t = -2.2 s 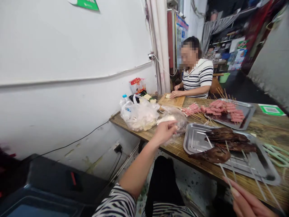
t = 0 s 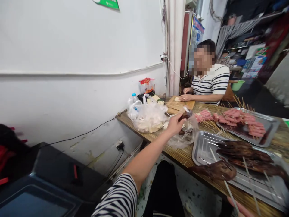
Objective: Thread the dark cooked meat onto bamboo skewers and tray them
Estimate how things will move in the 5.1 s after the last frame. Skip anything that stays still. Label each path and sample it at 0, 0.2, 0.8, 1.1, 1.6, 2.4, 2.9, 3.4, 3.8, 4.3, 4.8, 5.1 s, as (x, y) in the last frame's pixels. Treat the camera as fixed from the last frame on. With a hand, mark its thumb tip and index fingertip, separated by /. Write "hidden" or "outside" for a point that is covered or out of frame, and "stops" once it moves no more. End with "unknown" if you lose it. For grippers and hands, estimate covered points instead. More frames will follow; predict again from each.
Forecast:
skewer with dark cooked meat: hidden hidden hidden (232, 177) (247, 191) (244, 189) (245, 191) (244, 190) (245, 190) (245, 190) (247, 187) (244, 184)
dark cooked meat piece: (184, 118) (192, 118) (164, 130) (201, 145) (227, 154) (222, 150) (225, 152) (223, 150) (225, 153) (228, 156) (233, 160) (234, 160)
left hand: (185, 119)/(188, 115) (189, 121)/(194, 116) (161, 134)/(162, 135) (203, 147)/(204, 146) (230, 151)/(233, 155) (224, 146)/(230, 151) (225, 149)/(228, 153) (222, 145)/(231, 150) (229, 149)/(230, 154) (233, 154)/(231, 159) (237, 158)/(235, 162) (238, 160)/(235, 162)

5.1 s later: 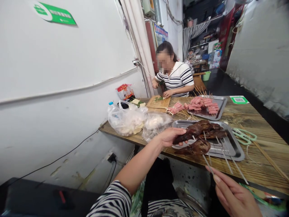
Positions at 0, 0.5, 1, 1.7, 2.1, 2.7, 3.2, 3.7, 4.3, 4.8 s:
skewer with dark cooked meat: (198, 148) (195, 146) (192, 151) (193, 150) (194, 148) (192, 147) (194, 149) (203, 143) (196, 129) (195, 128)
dark cooked meat piece: (188, 133) (186, 134) (183, 138) (185, 138) (187, 137) (185, 136) (188, 138) (196, 133) (194, 124) (194, 122)
left hand: (189, 132)/(190, 135) (187, 130)/(189, 132) (182, 133)/(185, 131) (185, 135)/(187, 133) (186, 135)/(188, 132) (186, 132)/(188, 131) (190, 134)/(190, 134) (180, 125)/(181, 125) (171, 137)/(172, 133) (175, 142)/(176, 139)
right hand: (214, 178)/(206, 167) (210, 173)/(203, 164) (208, 178)/(200, 170) (210, 178)/(201, 169) (209, 174)/(200, 166) (208, 173)/(199, 166) (209, 174)/(200, 165) (215, 162)/(207, 156) (198, 134)/(197, 138) (194, 135)/(197, 137)

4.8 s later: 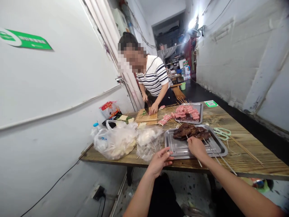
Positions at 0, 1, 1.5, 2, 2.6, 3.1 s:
clear plastic bag of meat: (150, 143) (150, 143) (150, 143) (150, 143) (154, 144) (155, 136)
left hand: (170, 152)/(170, 149) (160, 149)/(168, 148) (173, 154)/(176, 146) (154, 129)/(156, 126) (127, 131)/(127, 131) (133, 134)/(132, 131)

